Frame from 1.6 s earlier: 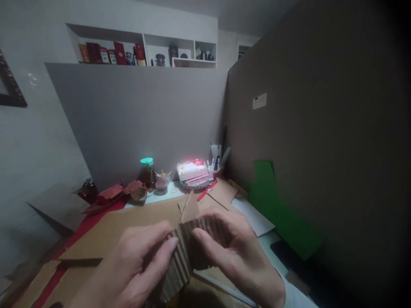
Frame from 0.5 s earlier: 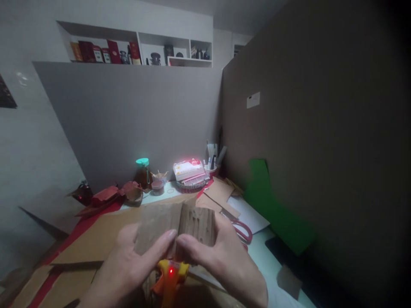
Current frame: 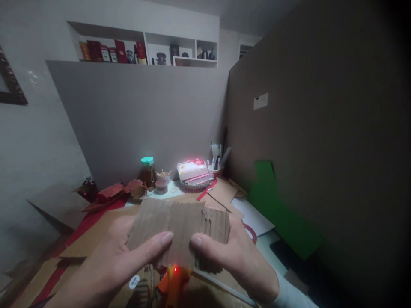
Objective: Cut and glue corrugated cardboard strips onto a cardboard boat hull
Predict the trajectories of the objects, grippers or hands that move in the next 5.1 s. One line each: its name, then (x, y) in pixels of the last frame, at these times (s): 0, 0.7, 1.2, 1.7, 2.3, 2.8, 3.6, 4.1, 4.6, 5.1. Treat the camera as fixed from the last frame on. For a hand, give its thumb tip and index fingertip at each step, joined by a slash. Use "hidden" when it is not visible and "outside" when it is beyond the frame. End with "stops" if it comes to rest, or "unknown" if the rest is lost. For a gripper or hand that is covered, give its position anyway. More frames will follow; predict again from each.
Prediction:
corrugated cardboard strip: (180, 231) (175, 229) (172, 226) (172, 224) (169, 225) (183, 239) (165, 277) (154, 266) (152, 256) (149, 244)
smooth cardboard liner sheet: hidden hidden hidden hidden (185, 200) (191, 209) (185, 238) (181, 242) (176, 234) (189, 243)
left hand: (176, 230)/(174, 238) (163, 225)/(164, 229) (157, 219)/(160, 225) unknown
right hand: (190, 239)/(194, 238) (201, 237)/(196, 236) (203, 231)/(198, 230) (209, 230)/(208, 230) (193, 240)/(186, 236) (192, 230)/(199, 240) (183, 268)/(183, 289) (196, 266)/(199, 300) (194, 267)/(200, 293) (202, 251)/(208, 270)

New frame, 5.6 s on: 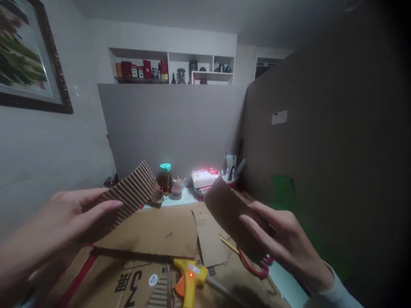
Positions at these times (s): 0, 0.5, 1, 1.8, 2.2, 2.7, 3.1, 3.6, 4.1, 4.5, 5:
corrugated cardboard strip: (165, 231) (156, 220) (115, 242) (135, 304) (149, 279) (149, 282) (142, 303) outside (193, 307) (194, 306) outside
smooth cardboard liner sheet: (234, 218) (256, 215) (266, 226) hidden hidden hidden hidden hidden hidden hidden hidden
cardboard boat hull: (159, 294) (159, 294) (159, 294) (159, 294) (159, 294) (159, 294) (159, 294) (159, 294) outside outside outside
right hand: (242, 214)/(253, 230) (253, 205)/(254, 203) (261, 212)/(263, 205) (173, 269)/(154, 253) (174, 262)/(159, 255) (168, 292)/(148, 267) outside/(163, 248) outside/(140, 292) outside/(194, 251) outside/(193, 248) outside

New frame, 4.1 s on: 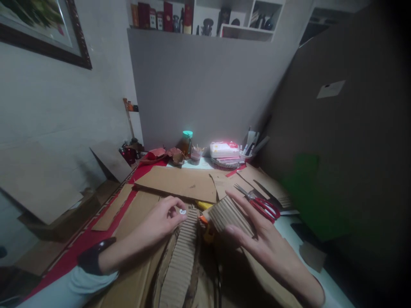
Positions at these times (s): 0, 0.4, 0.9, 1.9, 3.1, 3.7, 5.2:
corrugated cardboard strip: (228, 221) (231, 218) (201, 246) (187, 242) (183, 230) (181, 229) (182, 227)
cardboard boat hull: (180, 261) (181, 257) (172, 289) (171, 295) (160, 261) (163, 257) (166, 258)
left hand: (187, 215)/(188, 213) (191, 203)/(193, 204) (168, 235)/(178, 229) (171, 255)/(168, 259) (168, 227)/(178, 224) (162, 225)/(176, 221) (162, 225)/(176, 222)
right hand: (227, 224)/(226, 192) (233, 228)/(229, 188) (207, 287)/(184, 215) (204, 235)/(187, 215) (199, 237)/(191, 211) (198, 236)/(190, 211) (198, 229)/(194, 227)

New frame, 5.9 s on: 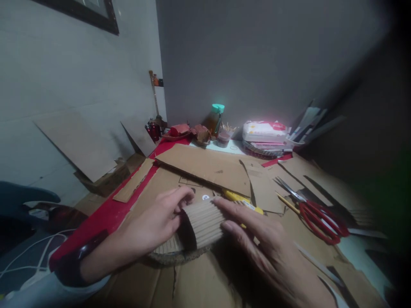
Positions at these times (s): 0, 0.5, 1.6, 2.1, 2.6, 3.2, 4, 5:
corrugated cardboard strip: (204, 224) (205, 222) (210, 215) (229, 207) (239, 221) (237, 237) (219, 225) (216, 228)
cardboard boat hull: (186, 246) (187, 242) (191, 235) (225, 204) (235, 209) (232, 232) (218, 249) (208, 231)
left hand: (180, 213)/(195, 205) (176, 220)/(187, 209) (190, 211)/(192, 201) unknown
right hand: (226, 224)/(213, 203) (228, 222)/(215, 200) (240, 220)/(236, 189) (270, 202)/(269, 174) (273, 204)/(255, 176) (254, 212)/(238, 182) (225, 263)/(216, 202) (223, 269)/(212, 211)

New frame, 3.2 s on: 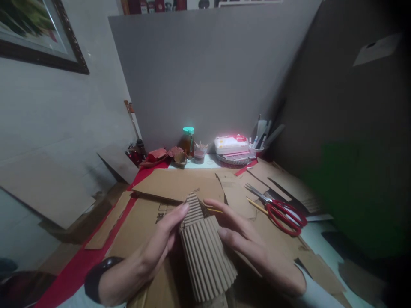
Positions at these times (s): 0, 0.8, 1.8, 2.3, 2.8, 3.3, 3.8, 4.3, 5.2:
corrugated cardboard strip: (207, 257) (192, 249) (186, 254) (188, 259) (187, 256) (186, 252) (185, 253) (185, 258) (204, 240)
cardboard boat hull: (202, 252) (192, 275) (185, 258) (186, 263) (186, 281) (187, 292) (187, 289) (186, 297) hidden
left hand: (185, 208)/(194, 203) (183, 209)/(186, 205) (172, 221)/(178, 206) (185, 205)/(187, 221) (182, 206)/(186, 216) (183, 209)/(186, 215) (184, 208)/(186, 212) (185, 213)/(184, 211) unknown
right hand: (214, 229)/(203, 202) (195, 288)/(183, 227) (194, 295)/(182, 236) (195, 303)/(184, 240) (200, 289)/(185, 236) (194, 283)/(185, 233) (193, 289)/(185, 233) (202, 294)/(191, 225) (219, 293)/(206, 211)

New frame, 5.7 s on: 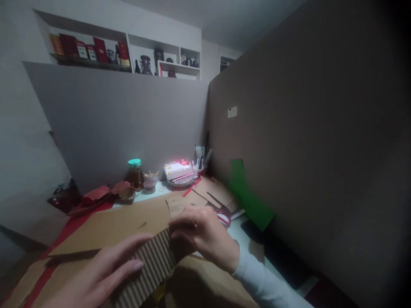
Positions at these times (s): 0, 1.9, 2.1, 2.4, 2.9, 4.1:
corrugated cardboard strip: (151, 264) (141, 236) (139, 240) (151, 247) (151, 241) (138, 259)
left hand: (139, 258)/(143, 232) (126, 238)/(130, 224) (126, 241)/(130, 228) (134, 252)/(139, 239) unknown
right hand: (172, 236)/(167, 229) (153, 233)/(145, 224) (150, 243)/(142, 234) (161, 228)/(162, 220) (174, 215)/(176, 203) (166, 240)/(156, 242)

